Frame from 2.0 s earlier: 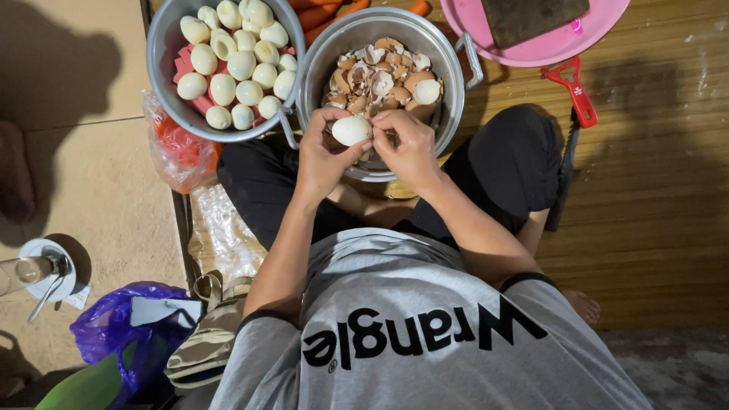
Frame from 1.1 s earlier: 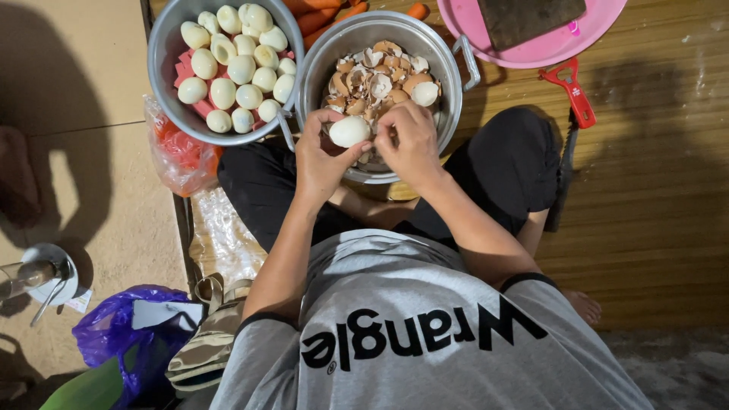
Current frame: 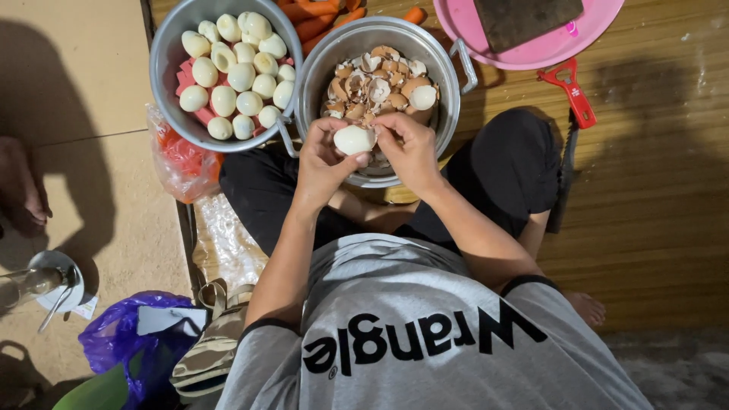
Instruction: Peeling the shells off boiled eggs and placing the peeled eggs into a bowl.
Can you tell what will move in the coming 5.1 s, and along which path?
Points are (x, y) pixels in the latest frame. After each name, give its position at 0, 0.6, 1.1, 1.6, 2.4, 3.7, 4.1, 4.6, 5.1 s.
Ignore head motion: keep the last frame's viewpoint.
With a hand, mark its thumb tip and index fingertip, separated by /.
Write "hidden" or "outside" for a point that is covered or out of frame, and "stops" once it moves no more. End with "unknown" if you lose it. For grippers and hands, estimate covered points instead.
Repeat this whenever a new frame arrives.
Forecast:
white boiled egg: (354, 140) (352, 137) (351, 137) (352, 141) (351, 138) (355, 138) (349, 133) (340, 107) (327, 82)
left hand: (364, 155)/(341, 125) (373, 153)/(354, 117) (373, 153)/(351, 120) (370, 156)/(349, 123) (365, 148)/(345, 119) (366, 139)/(352, 120) (341, 126)/(342, 116) (342, 108)/(336, 93) (313, 76)/(320, 63)
right hand: (378, 129)/(370, 123) (367, 130)/(363, 119) (374, 128)/(365, 118) (366, 142)/(361, 121) (376, 127)/(364, 121) (370, 136)/(364, 129) (385, 123)/(377, 109) (350, 106)/(349, 98) (348, 80)/(349, 79)

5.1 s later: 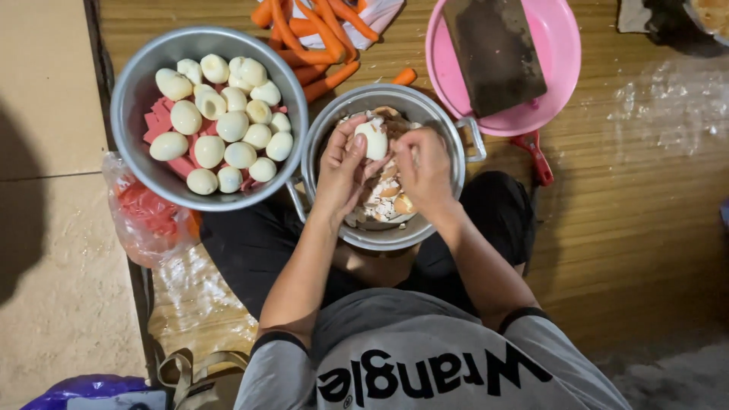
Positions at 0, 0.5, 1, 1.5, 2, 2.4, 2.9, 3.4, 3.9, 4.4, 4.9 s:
white boiled egg: (371, 140) (380, 130) (397, 141) (394, 143) (392, 146) (388, 140) (390, 146) (388, 145) (387, 151) (388, 146) (395, 153)
left hand: (361, 135)/(363, 118) (383, 134)/(375, 108) (387, 135)/(389, 118) (410, 156)/(398, 124) (411, 158)/(401, 126) (405, 154)/(389, 121) (406, 158)/(396, 125) (401, 156)/(390, 123) (402, 162)/(394, 132) (400, 162)/(388, 123) (409, 172)/(398, 133)
right hand: (398, 142)/(397, 141) (395, 132)/(392, 115) (420, 124)/(416, 127) (407, 140)/(402, 127) (406, 139)/(401, 131) (407, 139)/(407, 134) (411, 140)/(410, 143) (405, 144)/(400, 131) (403, 139)/(399, 139) (410, 137)/(405, 126) (411, 143)/(406, 136)

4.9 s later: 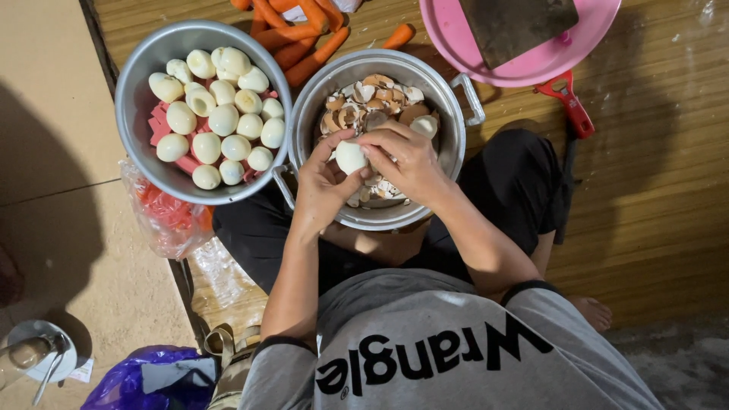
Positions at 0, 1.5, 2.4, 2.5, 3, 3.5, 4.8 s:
white boiled egg: (351, 157) (349, 151) (340, 154) (342, 151) (318, 153) (170, 146) (177, 181)
boiled egg: hidden hidden hidden hidden hidden (408, 155) (359, 165)
left hand: (372, 172)/(355, 134) (348, 162)/(329, 119) (326, 159)/(338, 127) (328, 160)/(336, 126) (293, 157)/(324, 140) (188, 149)/(129, 136) (275, 160)/(254, 140)
right hand: (362, 145)/(355, 139) (394, 126)/(394, 97) (380, 137)/(392, 139) (374, 136)/(370, 136) (386, 133)/(386, 131) (409, 144)/(401, 133) (368, 169)/(348, 143)

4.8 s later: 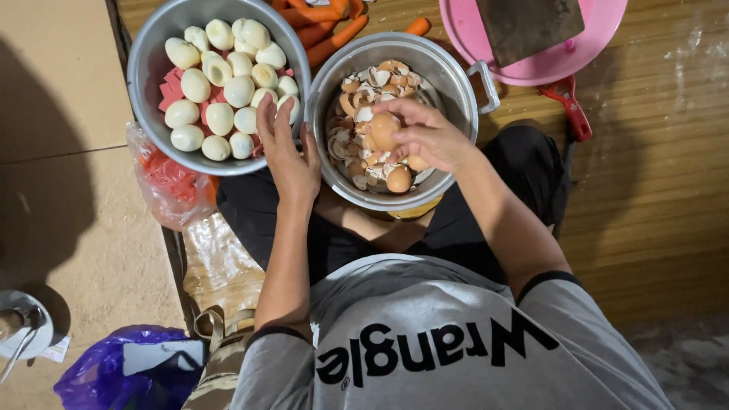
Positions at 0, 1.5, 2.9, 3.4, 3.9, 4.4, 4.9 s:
boiled egg: (385, 131) (404, 128) (389, 140) (385, 151) (388, 146) (397, 148) (396, 150)
left hand: (301, 121)/(286, 95) (422, 149)/(402, 113) (410, 154)/(392, 111) (399, 164)/(389, 124) (403, 160)/(381, 114) (407, 164)/(407, 126) (413, 165)/(411, 127)
right hand: (394, 135)/(375, 110) (419, 112)/(426, 103) (400, 143)/(397, 120) (397, 159)/(383, 133) (407, 132)/(402, 128) (394, 155)/(391, 126) (400, 152)/(390, 125)

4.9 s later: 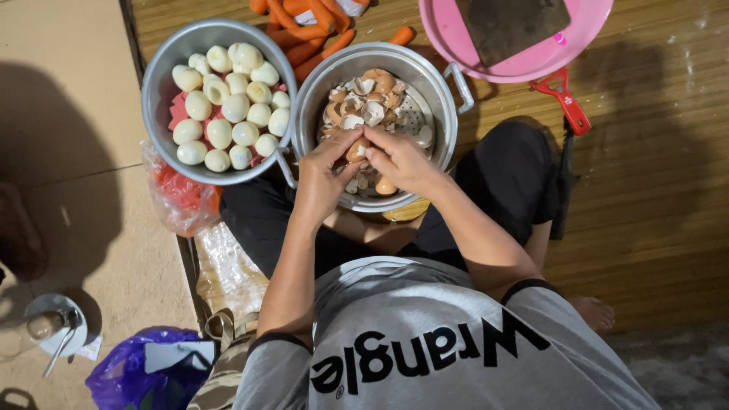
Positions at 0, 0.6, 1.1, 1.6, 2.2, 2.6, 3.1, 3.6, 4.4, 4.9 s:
boiled egg: (358, 150) (358, 149) (357, 146) (356, 142) (351, 152) (339, 147) (351, 144) (348, 144) (348, 142) (352, 130)
left hand: (372, 163)/(364, 127) (383, 168)/(363, 128) (379, 161)/(361, 128) (372, 160)/(357, 118) (367, 167)/(348, 131) (356, 158)/(331, 131) (359, 157)/(347, 120) (348, 153)/(340, 125) (329, 139)/(339, 124) (351, 142)/(338, 114)
right hand: (366, 153)/(355, 128) (373, 154)/(367, 129) (371, 155)/(363, 125) (360, 150)/(356, 123) (362, 139)/(356, 133) (372, 142)/(368, 142) (355, 148)/(348, 121) (355, 154)/(348, 123) (370, 143)/(362, 118) (358, 135)/(356, 110)

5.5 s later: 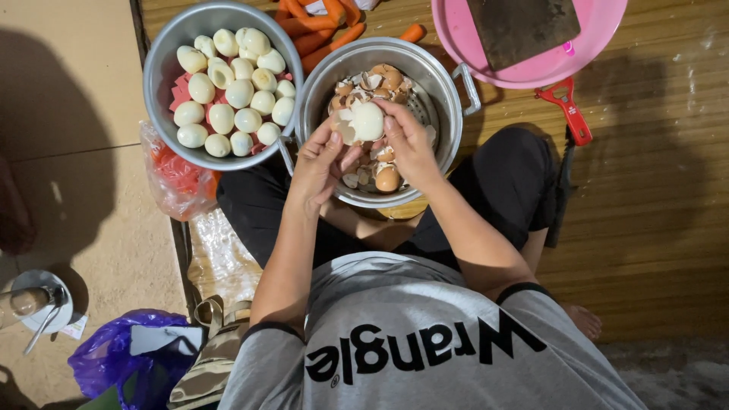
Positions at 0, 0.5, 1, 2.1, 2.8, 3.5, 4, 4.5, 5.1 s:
boiled egg: (366, 121) (383, 109) (362, 126) (224, 117) (183, 116) stops
brown boiled egg: hidden (405, 161) (405, 161) (405, 161) (405, 161) (394, 153) (342, 154) (340, 171) (346, 147)
left hand: (339, 134)/(340, 115) (372, 133)/(355, 154) (372, 134)/(359, 105) (220, 100)/(221, 102) (93, 77)/(125, 87) (180, 146)/(152, 134) (258, 145)/(244, 131) (264, 145)/(257, 123) (273, 143)/(257, 120)
right hand: (388, 118)/(376, 100) (401, 107)/(399, 86) (386, 122)/(376, 105) (393, 112)/(388, 96) (377, 134)/(385, 129) (374, 149)/(390, 149) (339, 164)/(340, 144) (331, 189)/(330, 159) (339, 167)/(339, 129)

